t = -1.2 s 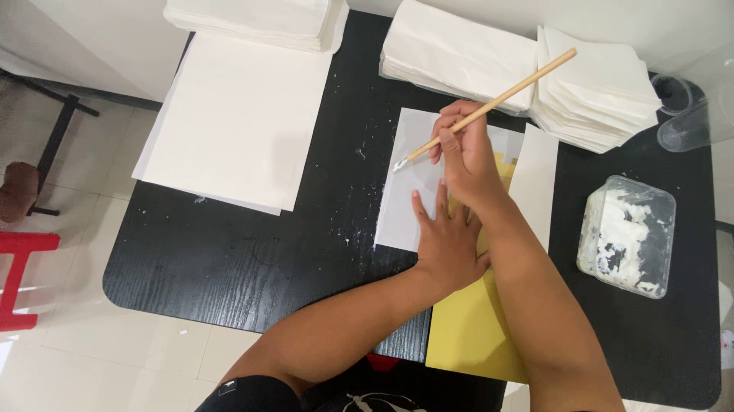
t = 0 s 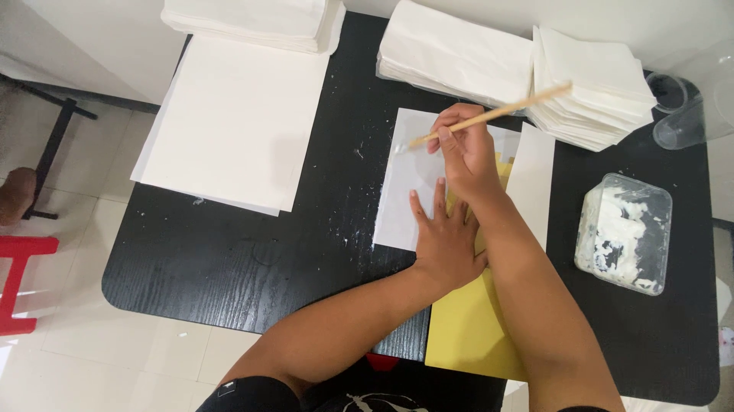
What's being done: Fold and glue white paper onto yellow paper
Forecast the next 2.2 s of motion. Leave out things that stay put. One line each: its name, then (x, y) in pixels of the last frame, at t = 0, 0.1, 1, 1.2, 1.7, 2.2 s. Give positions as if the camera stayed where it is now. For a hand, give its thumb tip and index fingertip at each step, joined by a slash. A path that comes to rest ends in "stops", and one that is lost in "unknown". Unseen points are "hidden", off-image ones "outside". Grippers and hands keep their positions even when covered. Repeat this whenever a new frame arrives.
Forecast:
wooden glue brush: (484, 117) (487, 120) (473, 73) (469, 73) (467, 74) (455, 70)
right hand: (445, 127)/(445, 116) (449, 127)/(449, 116) (436, 97)/(437, 94) (435, 101)/(435, 91) (432, 99)/(436, 88) (421, 98)/(429, 86)

